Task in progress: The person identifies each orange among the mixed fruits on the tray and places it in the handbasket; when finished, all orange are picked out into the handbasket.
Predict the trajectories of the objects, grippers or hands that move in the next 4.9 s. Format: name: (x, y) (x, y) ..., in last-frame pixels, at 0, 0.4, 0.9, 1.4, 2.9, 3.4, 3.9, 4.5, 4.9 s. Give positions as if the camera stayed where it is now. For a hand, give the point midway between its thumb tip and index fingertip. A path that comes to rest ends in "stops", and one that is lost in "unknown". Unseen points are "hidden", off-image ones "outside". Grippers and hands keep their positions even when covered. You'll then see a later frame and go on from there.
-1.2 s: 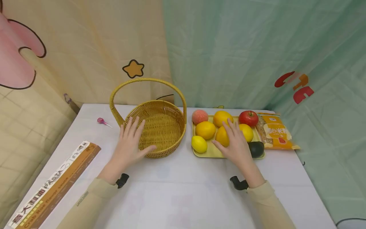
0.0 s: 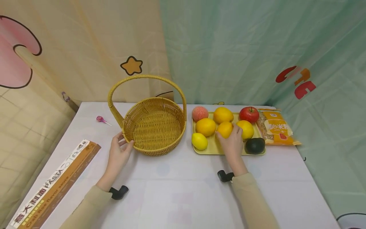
orange: (225, 130) (224, 132) (184, 124) (147, 130) (148, 127) stops
left hand: (124, 137) (127, 137) (131, 135) stops
right hand: (225, 129) (224, 130) (184, 123) (145, 129) (206, 118) (210, 122) (207, 124) (208, 125) (211, 125)

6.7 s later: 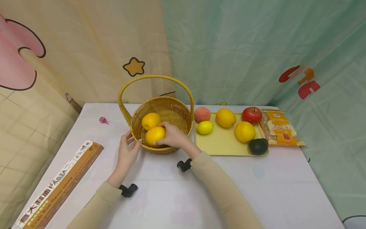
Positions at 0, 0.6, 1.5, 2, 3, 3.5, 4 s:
right hand: (154, 135) (151, 136) (192, 126) (233, 124) (248, 126) (246, 127) (245, 128)

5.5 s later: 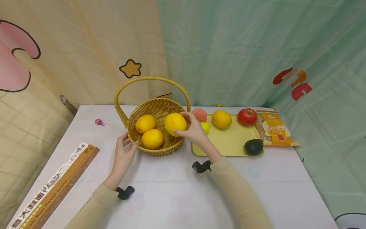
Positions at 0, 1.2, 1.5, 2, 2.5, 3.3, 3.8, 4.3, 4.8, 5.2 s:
orange: (176, 124) (166, 120) stops
right hand: (176, 121) (164, 118) (164, 118) (182, 123) (210, 121) (229, 116) (226, 115) stops

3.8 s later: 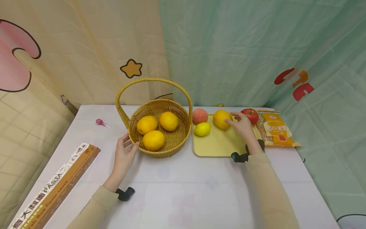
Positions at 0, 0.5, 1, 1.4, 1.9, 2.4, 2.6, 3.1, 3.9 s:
orange: (222, 120) (223, 120) (222, 120) (223, 120) (225, 120) (210, 122) (199, 126) (177, 132) (171, 133)
right hand: (228, 116) (225, 116) (225, 117) (226, 118) (229, 117) (213, 121) (201, 124) (178, 130) (171, 133)

